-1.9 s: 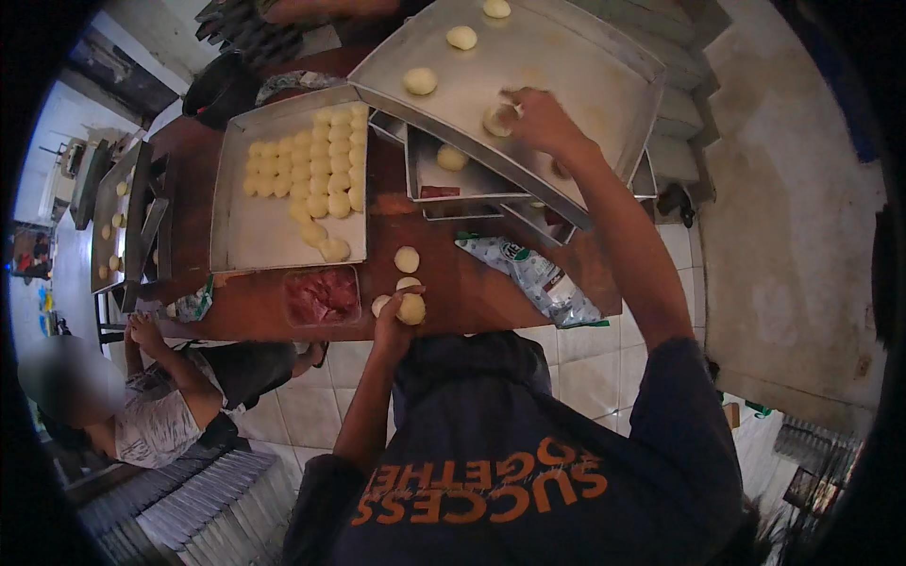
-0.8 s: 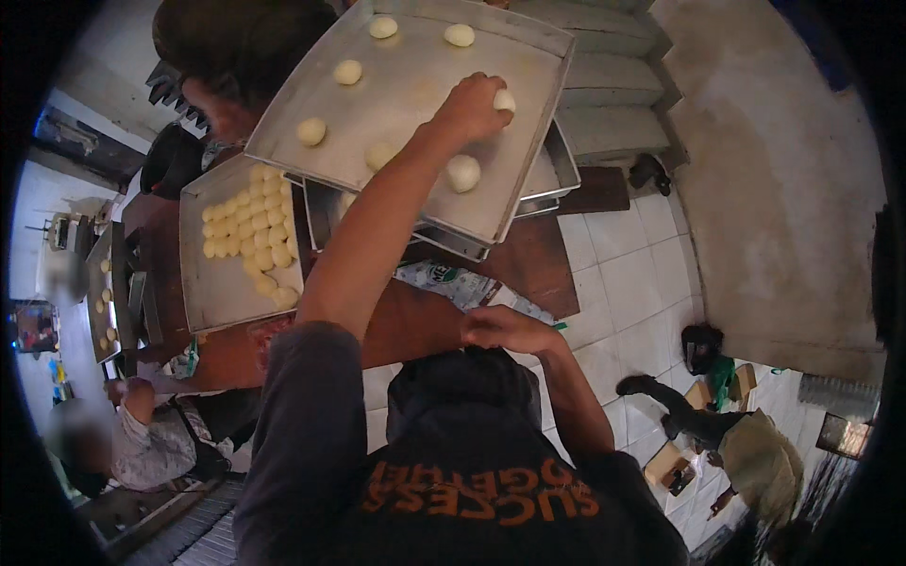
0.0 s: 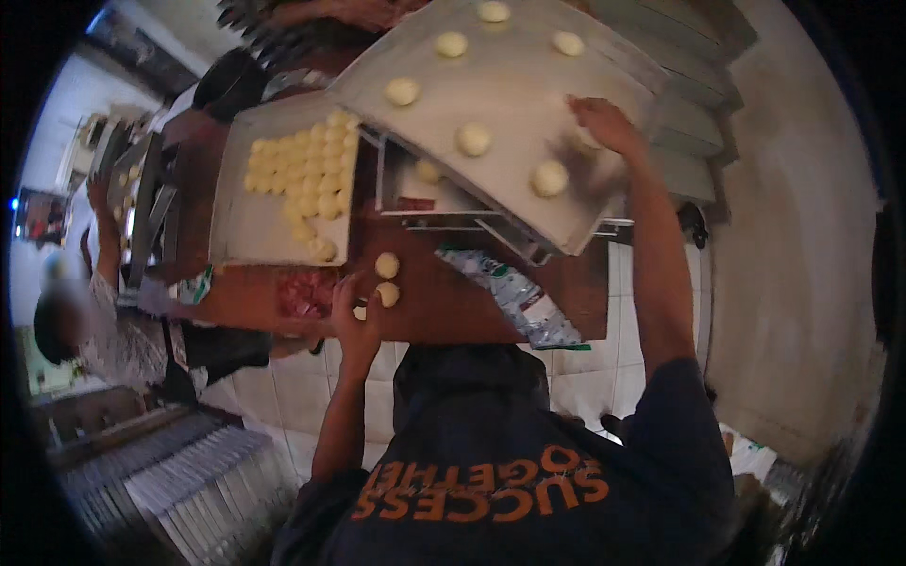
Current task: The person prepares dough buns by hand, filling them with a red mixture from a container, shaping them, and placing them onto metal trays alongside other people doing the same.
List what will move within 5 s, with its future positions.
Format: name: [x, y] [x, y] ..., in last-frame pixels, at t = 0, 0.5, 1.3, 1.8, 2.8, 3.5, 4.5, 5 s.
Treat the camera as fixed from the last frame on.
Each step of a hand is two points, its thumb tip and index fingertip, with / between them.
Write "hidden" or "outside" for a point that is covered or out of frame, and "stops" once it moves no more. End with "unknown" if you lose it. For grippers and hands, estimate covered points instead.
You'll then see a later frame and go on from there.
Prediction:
round dough bun: [386, 265] [386, 265] [528, 43] [508, 81] stops
round dough bun: [386, 294] [390, 288] [349, 297] [337, 270] [614, 96] [579, 77] stops
left hand: [376, 292]/[362, 272] [401, 294]/[385, 273] [341, 283]/[357, 280] [337, 273]/[348, 248] [626, 102]/[620, 87] [321, 339]/[318, 328] [312, 304]/[309, 289] [335, 310]/[339, 297]
right hand: [571, 99]/[578, 111] [401, 278]/[405, 264] [521, 49]/[533, 35] [495, 68]/[508, 72] [547, 345]/[540, 335] [362, 298]/[357, 282] [319, 295]/[319, 284] [348, 302]/[350, 297]

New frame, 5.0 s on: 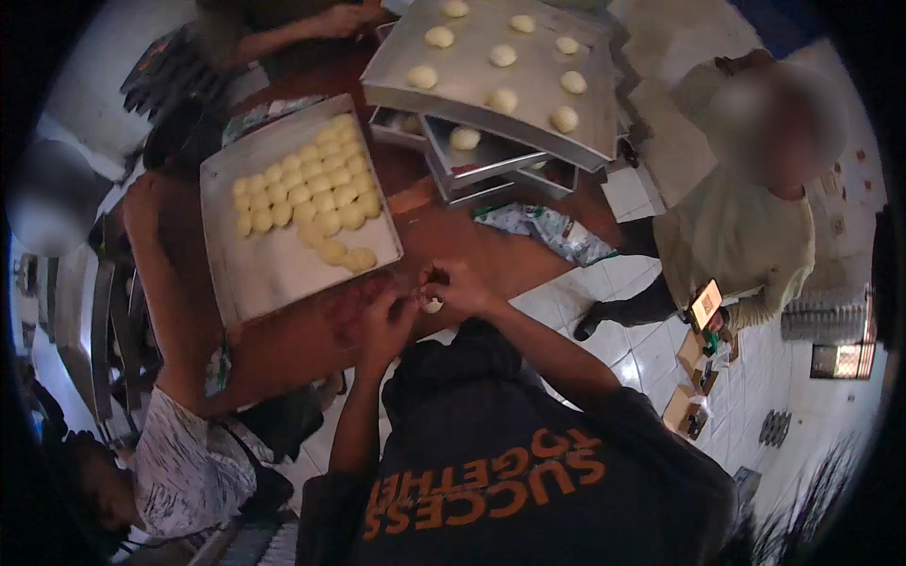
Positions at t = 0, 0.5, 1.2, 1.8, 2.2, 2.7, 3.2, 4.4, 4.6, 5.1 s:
left hand: [408, 309]/[404, 297] [399, 303]/[403, 289] [580, 432]/[621, 415] [581, 433]/[617, 411] [596, 433]/[625, 407] [615, 457]/[638, 428] [581, 498]/[602, 469] [653, 453]/[663, 423] [658, 455]/[668, 427] [635, 469]/[642, 436]
right hand: [424, 291]/[423, 286] [608, 115]/[609, 111] [479, 206]/[478, 197] [474, 246]/[470, 238] [477, 249]/[474, 240] [474, 256]/[474, 250] [478, 265]/[477, 259] [470, 271]/[471, 256] [471, 276]/[469, 260] [471, 285]/[471, 271]

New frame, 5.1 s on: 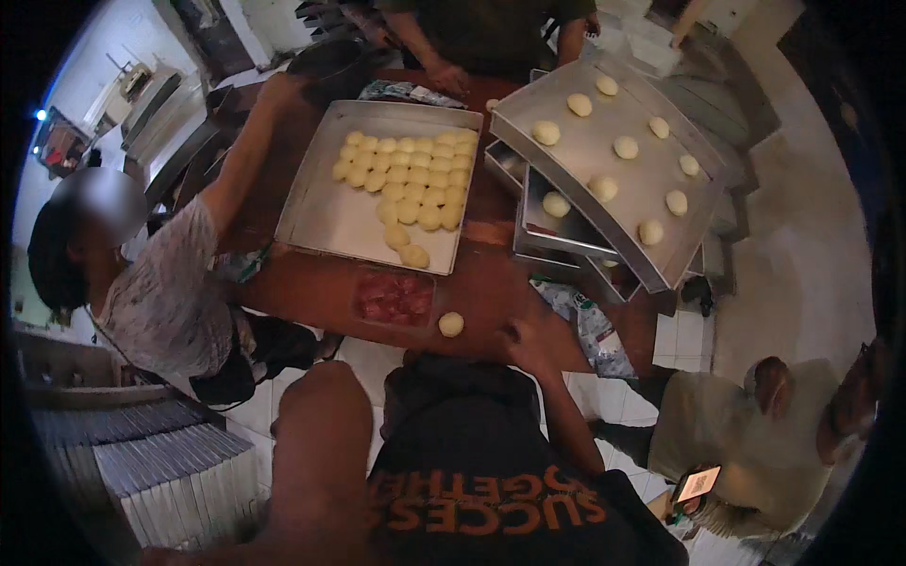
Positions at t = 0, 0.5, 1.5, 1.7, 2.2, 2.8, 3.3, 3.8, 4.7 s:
pale dough piece: [413, 256] [413, 256] [422, 238] [487, 292] [511, 343] [495, 319] [357, 428] [389, 526] hidden
square metal baking tray: hidden hidden hidden hidden hidden hidden [153, 496] [153, 496] [120, 538]
left hand: [496, 557]/[523, 535] [465, 451]/[476, 423] [417, 223]/[419, 224] [465, 282]/[469, 280] [513, 343]/[513, 338] [504, 327]/[489, 320] [358, 428]/[354, 428] [378, 525]/[382, 526] [350, 553]/[358, 547]
right hand: [494, 334]/[503, 323] [493, 334]/[496, 324] [501, 324]/[510, 312] [485, 308]/[494, 285] [524, 358]/[529, 318] [534, 337]/[536, 322] [431, 394]/[426, 385] [301, 460]/[307, 453] [110, 482]/[114, 481]

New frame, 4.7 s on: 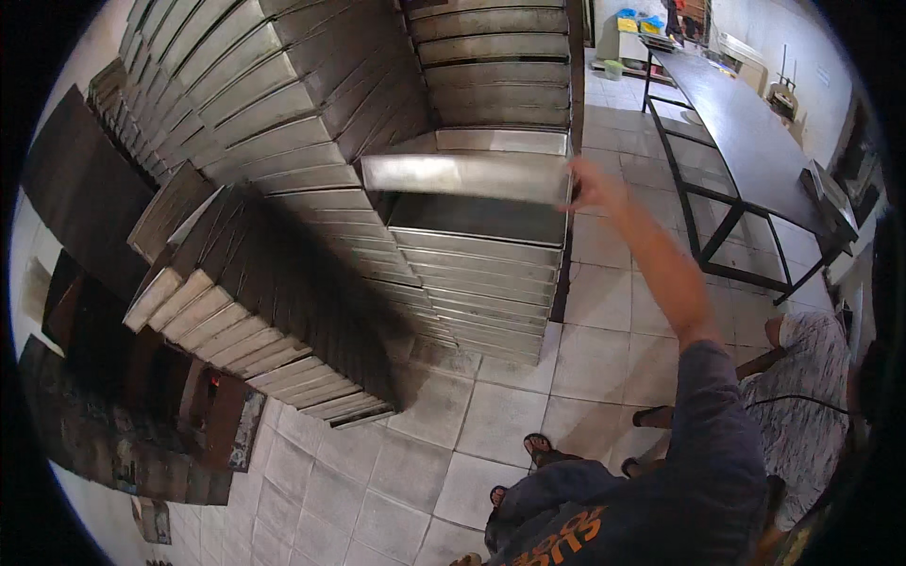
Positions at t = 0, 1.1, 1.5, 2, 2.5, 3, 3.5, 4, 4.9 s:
square metal baking tray: [474, 166] [594, 436] [679, 545] hidden hidden hidden hidden hidden hidden
left hand: [460, 549]/[462, 548] [379, 466]/[386, 432] outside/[634, 555] unknown
right hand: [565, 165]/[557, 170] [637, 564]/[681, 506] outside unknown

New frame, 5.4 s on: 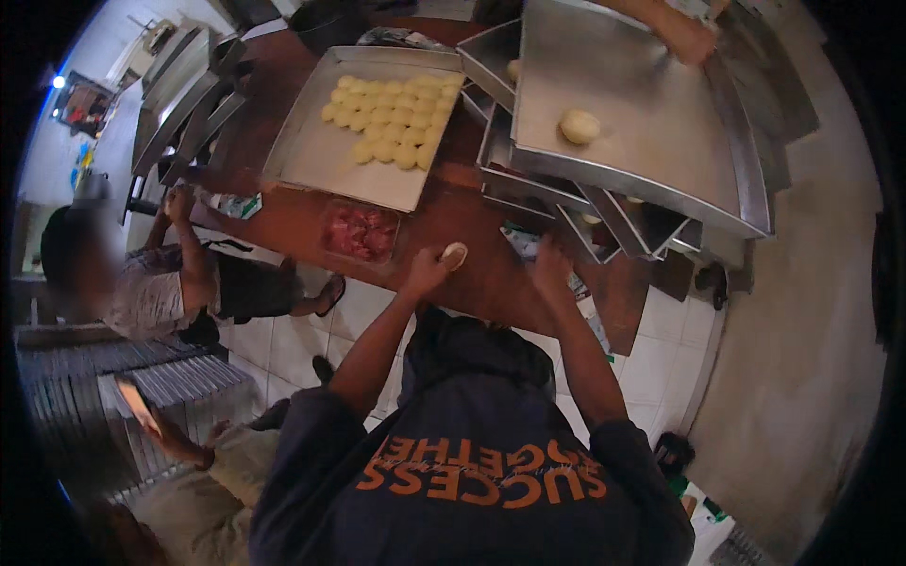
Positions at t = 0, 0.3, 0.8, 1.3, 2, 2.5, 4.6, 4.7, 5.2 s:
pale dough piece: [454, 256] [464, 248] [478, 245] [492, 244] [486, 250] [467, 244] [485, 232] [486, 230] [485, 238]
printed foil piping bag: [566, 280] [549, 278] [548, 278] [545, 269] stops
left hand: [461, 262]/[452, 259] [464, 245]/[467, 243] [477, 243]/[480, 237] [466, 236]/[487, 230] [499, 250]/[496, 232] [485, 236]/[495, 232] [500, 243]/[509, 226] [495, 244]/[507, 228] [506, 263]/[498, 232]
right hand: [527, 263]/[548, 238] [533, 267]/[547, 238] [543, 275]/[541, 241] [517, 236]/[515, 222] [498, 266]/[504, 248] [491, 256]/[490, 245] [511, 257]/[514, 241] [511, 258]/[512, 242] [532, 282]/[536, 271]

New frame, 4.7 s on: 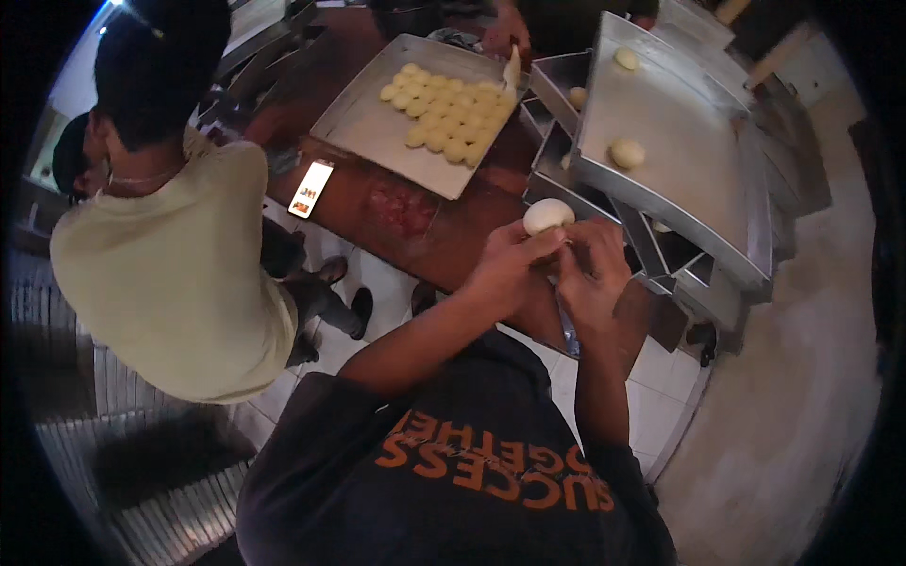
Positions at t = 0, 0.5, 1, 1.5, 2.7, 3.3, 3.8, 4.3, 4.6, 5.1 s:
pale dough piece: [548, 218] [544, 226] [601, 288] [617, 293] [687, 193] stops
pale dough piece: [416, 137] [416, 137] [416, 137] [416, 137] [416, 137] [416, 137] [399, 157] [485, 257] [486, 254] [499, 263]
printed foil piping bag: [568, 325] [568, 325] [568, 325] [568, 325] [568, 325] [568, 325] [568, 325] [572, 276] [575, 289] [587, 300]
left hand: [554, 231]/[562, 223] [558, 252]/[554, 225] [580, 300]/[600, 291] [599, 307]/[613, 295] [439, 261]/[437, 247] [424, 166]/[416, 154] [391, 145]/[394, 147] [484, 271]/[483, 257] [489, 263]/[489, 262] [493, 250]/[502, 254]
right hand: [563, 248]/[571, 232] [580, 272]/[588, 261] [616, 280]/[597, 262] [642, 300]/[611, 268] [704, 197]/[698, 187] [595, 239]/[605, 223] [534, 304]/[539, 291] [545, 281]/[565, 255] [546, 281]/[559, 260] [557, 291]/[558, 266]

